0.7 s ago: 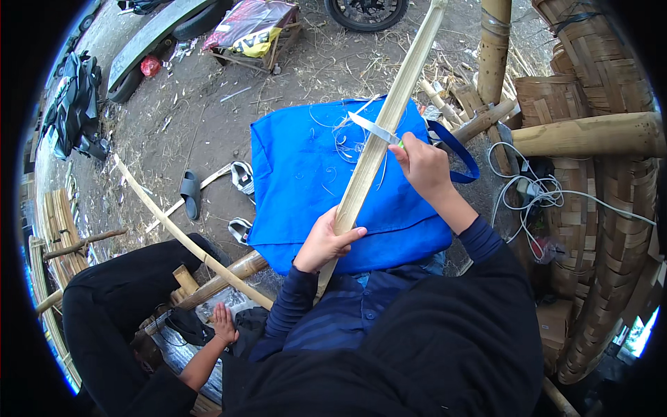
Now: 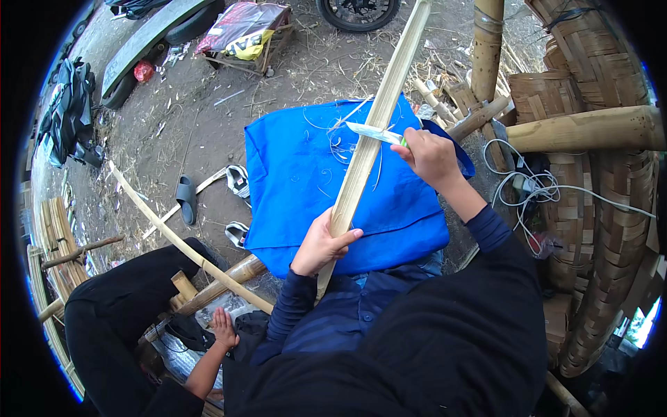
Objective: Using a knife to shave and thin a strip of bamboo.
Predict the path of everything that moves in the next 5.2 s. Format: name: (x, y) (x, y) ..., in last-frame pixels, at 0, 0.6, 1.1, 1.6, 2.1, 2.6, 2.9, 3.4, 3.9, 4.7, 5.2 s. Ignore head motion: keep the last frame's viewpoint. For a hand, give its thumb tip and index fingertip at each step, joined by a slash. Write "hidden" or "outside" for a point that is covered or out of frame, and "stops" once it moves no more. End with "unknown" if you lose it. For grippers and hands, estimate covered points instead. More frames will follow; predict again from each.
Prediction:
long flat bamboo strip: (370, 144) (370, 143) (376, 150) (377, 147) (385, 149) (389, 149) (380, 143) (385, 144) (387, 143) stops
knife with green handle: (388, 137) (373, 167) (407, 94) (410, 86) (423, 68) (437, 49) (412, 90) (440, 42) (443, 37) (441, 34) (466, 34)
left hand: (361, 231)/(353, 208) (362, 232)/(352, 210) (365, 233)/(355, 209) (367, 235)/(358, 211) (369, 240)/(361, 216) (367, 244)/(359, 220) (364, 240)/(356, 217) (365, 244)/(356, 222) (366, 245)/(357, 220) (363, 243)/(356, 225) (361, 244)/(355, 227)
right hand: (392, 146)/(413, 146) (381, 170)/(402, 164) (407, 106)/(424, 113) (413, 107)/(429, 114) (419, 92)/(436, 96) (436, 66)/(450, 71) (426, 91)/(439, 90) (439, 64)/(453, 66) (452, 48)/(463, 56) (445, 53)/(459, 62) (474, 50)/(479, 60)

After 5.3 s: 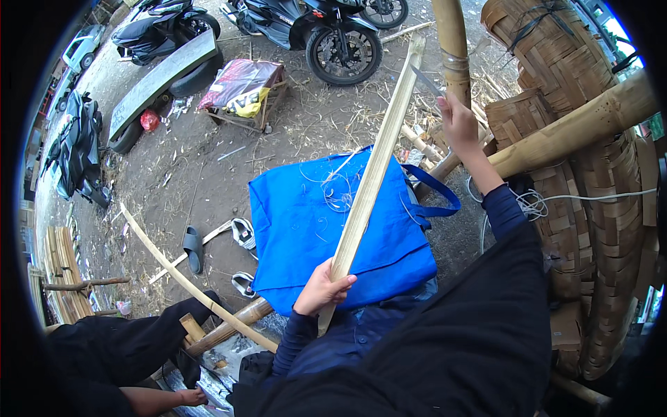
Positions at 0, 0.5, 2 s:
long flat bamboo strip: (372, 182) (348, 197) (355, 200)
knife with green handle: (431, 87) (352, 222) (355, 234)
left hand: (356, 276)/(350, 263) (352, 251)/(345, 242) (361, 260)/(350, 241)
right hand: (438, 100)/(446, 109) (360, 230)/(376, 223) (360, 240)/(379, 231)

